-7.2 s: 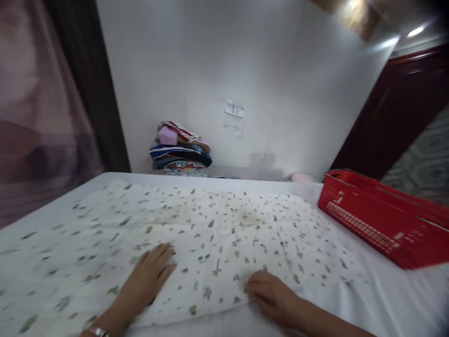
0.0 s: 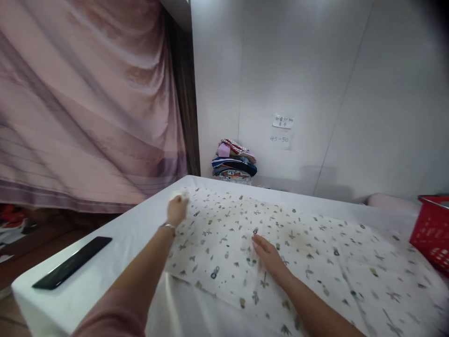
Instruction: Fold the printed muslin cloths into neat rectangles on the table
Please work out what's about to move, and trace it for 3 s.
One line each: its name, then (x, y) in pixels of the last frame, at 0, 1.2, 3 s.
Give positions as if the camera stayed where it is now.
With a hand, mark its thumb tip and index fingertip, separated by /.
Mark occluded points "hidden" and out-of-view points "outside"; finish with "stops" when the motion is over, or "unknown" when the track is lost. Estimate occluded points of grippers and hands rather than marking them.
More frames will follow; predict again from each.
white printed muslin cloth: (288, 255) (308, 263) (307, 262)
left hand: (187, 200)/(188, 202) (283, 285)/(295, 280) (229, 272)/(244, 264)
right hand: (255, 241)/(252, 234) (316, 269)/(311, 263) (368, 261)/(362, 246)

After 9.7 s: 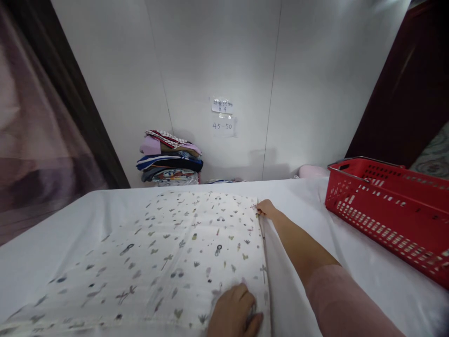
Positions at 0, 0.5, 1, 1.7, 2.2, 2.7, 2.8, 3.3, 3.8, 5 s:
white printed muslin cloth: (175, 256) (176, 255) (176, 255) (177, 255) (176, 254) (176, 256) (177, 255) (177, 255) (176, 254) (187, 252)
left hand: (252, 319)/(253, 310) (251, 318)/(253, 310) (251, 317)/(253, 310) (253, 315)/(255, 312) (256, 318)/(256, 315) outside/(266, 310) outside/(264, 309) (270, 332)/(262, 311) (273, 329)/(267, 310) (259, 247)/(259, 249)

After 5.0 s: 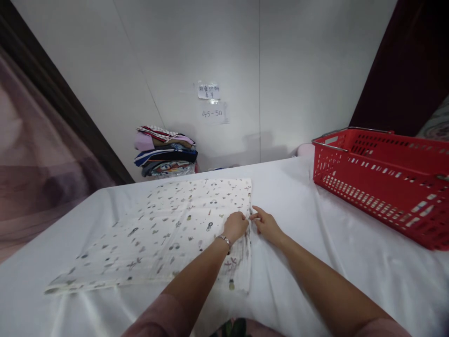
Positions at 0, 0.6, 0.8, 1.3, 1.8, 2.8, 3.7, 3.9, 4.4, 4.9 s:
left hand: (245, 222)/(246, 224) (254, 228)/(248, 224) (254, 240)/(249, 231) (251, 300)/(248, 275) (242, 272)/(241, 284) (238, 287)/(242, 287) (243, 285)/(242, 289) (240, 280)/(240, 287) (238, 279)/(240, 282) (236, 277)/(239, 282)
right hand: (256, 221)/(251, 207) (256, 221)/(252, 205) (256, 223)/(249, 206) (256, 225)/(249, 208) (252, 229)/(245, 216) (255, 277)/(246, 282) (256, 268)/(249, 275) (255, 275)/(248, 274) (253, 273)/(246, 279) unknown

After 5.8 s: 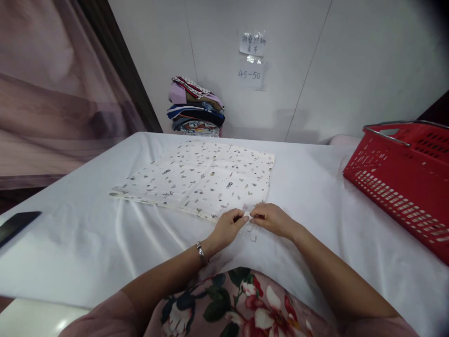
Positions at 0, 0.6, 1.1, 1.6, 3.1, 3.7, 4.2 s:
left hand: (246, 217)/(243, 224) (245, 218)/(248, 217) (246, 220)/(249, 217) (244, 210)/(249, 207) (240, 207)/(240, 209) (245, 213)/(245, 216) (242, 205)/(242, 206)
right hand: (253, 221)/(252, 222) (254, 218)/(252, 224) (255, 216)/(253, 220) (263, 236)/(254, 233) (255, 229)/(247, 229) (256, 215)/(250, 215) (258, 223)/(254, 226)

